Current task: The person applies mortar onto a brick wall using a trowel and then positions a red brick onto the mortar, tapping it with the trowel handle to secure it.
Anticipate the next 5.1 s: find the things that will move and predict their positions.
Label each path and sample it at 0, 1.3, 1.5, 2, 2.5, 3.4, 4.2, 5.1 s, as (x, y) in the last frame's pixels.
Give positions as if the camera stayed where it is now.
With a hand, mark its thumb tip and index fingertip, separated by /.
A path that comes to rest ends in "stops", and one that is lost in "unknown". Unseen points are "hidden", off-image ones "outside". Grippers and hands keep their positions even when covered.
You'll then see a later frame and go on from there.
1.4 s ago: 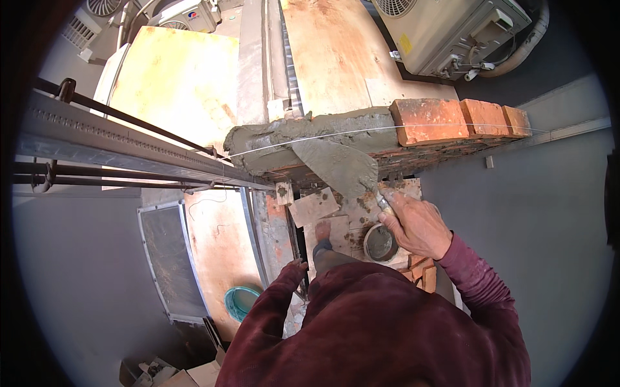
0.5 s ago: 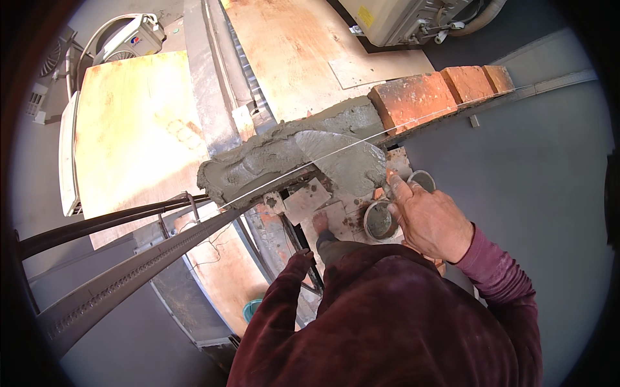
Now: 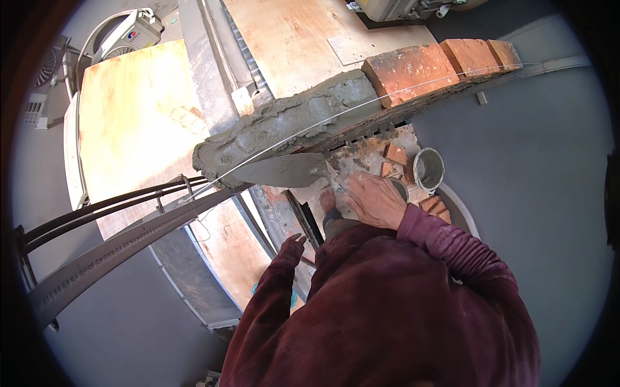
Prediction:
steel trowel with wooden handle: (302, 171) (223, 110) (291, 81) (539, 134) (423, 218) hidden (437, 235) (522, 173)
red brick with a dark end: hidden hidden hidden hidden (447, 267) (421, 268) (544, 247) (546, 252)
left hand: (307, 239)/(304, 234) (319, 240)/(318, 241) (317, 248)/(318, 247) (309, 241)/(308, 240) (328, 204)/(327, 200) (406, 267)/(414, 276) (504, 212)/(498, 209) (507, 269)/(529, 158)
right hand: (354, 198)/(356, 181) (274, 123)/(285, 113) (340, 101)/(347, 89) (528, 168)/(531, 142) (410, 233)/(411, 231) (386, 244)/(379, 246) (430, 247)/(428, 247) (513, 208)/(498, 179)

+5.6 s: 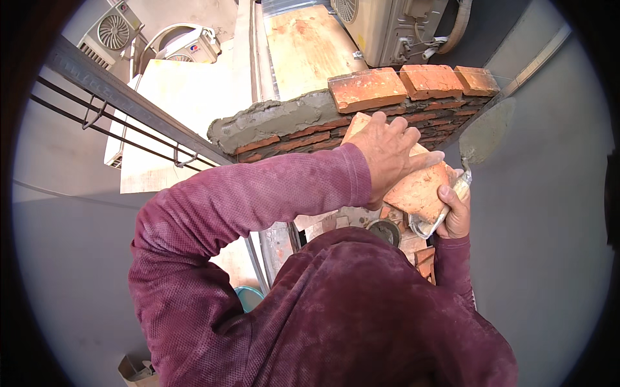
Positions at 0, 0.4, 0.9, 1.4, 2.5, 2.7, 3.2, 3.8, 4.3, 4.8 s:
steel trowel with wooden handle: (475, 151) (486, 111) (478, 166) (484, 129) (273, 24) (244, 36) (274, 55) (249, 53) (271, 37) (300, 25)
red brick with a dark end: (402, 169) (310, 33) (276, 93) (282, 102) (286, 89) (286, 89) (281, 101) (275, 105) (277, 100) (272, 92)
left hand: (382, 187)/(440, 147) (277, 67)/(290, 14) (259, 115)/(268, 73) (269, 129)/(275, 85) (310, 123)/(304, 113) (283, 139)/(268, 130) (271, 117)/(253, 118) (265, 123)/(249, 123) (266, 121)/(251, 120) (273, 121)/(249, 107)
right hand: (446, 186)/(445, 165) (482, 139)/(467, 144) (476, 184)/(467, 184) (482, 149)/(467, 145) (268, 26)/(271, 25) (242, 31)/(246, 31) (271, 70)/(276, 65) (246, 50)/(246, 48) (266, 54)/(270, 49) (293, 30)/(294, 29)

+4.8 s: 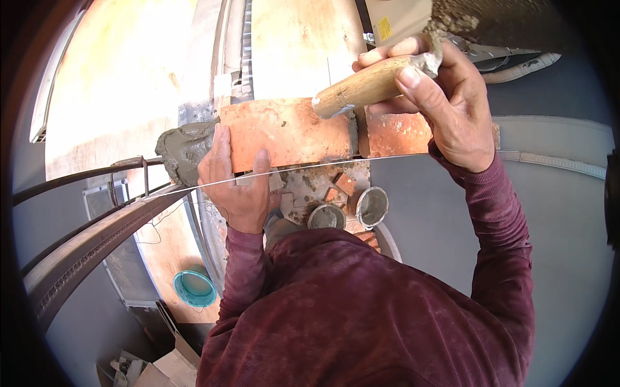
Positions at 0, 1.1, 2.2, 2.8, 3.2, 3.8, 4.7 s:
steel trowel with wooden handle: (418, 60) (364, 51) (433, 93) (394, 96) (339, 53) (350, 57) outside
left hand: (263, 155)/(225, 127) (237, 155)/(228, 133) (241, 158)/(230, 134) (239, 154)/(231, 132) (243, 150)/(233, 130) (237, 145)/(228, 125) (269, 167)/(263, 147)
right hand: (408, 68)/(390, 45) (333, 90)/(332, 71) (366, 126)/(366, 82) (350, 117)/(350, 88) (314, 106)/(323, 82) (328, 106)/(335, 74) (369, 29)/(362, 9)

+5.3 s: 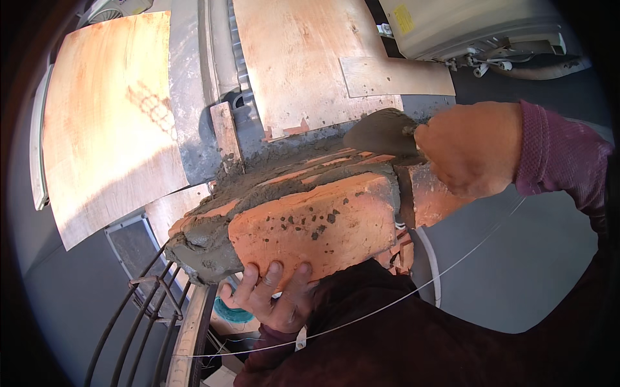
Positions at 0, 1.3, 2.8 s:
steel trowel with wooden handle: (397, 134) (249, 213) (260, 264)
red brick with a dark end: (312, 228) (328, 225) (328, 225)
left hand: (316, 279)/(304, 269) (354, 296)/(359, 293) (294, 310)/(295, 307)
right hand: (459, 181)/(461, 157) (353, 187)/(323, 194) (291, 287)/(287, 271)

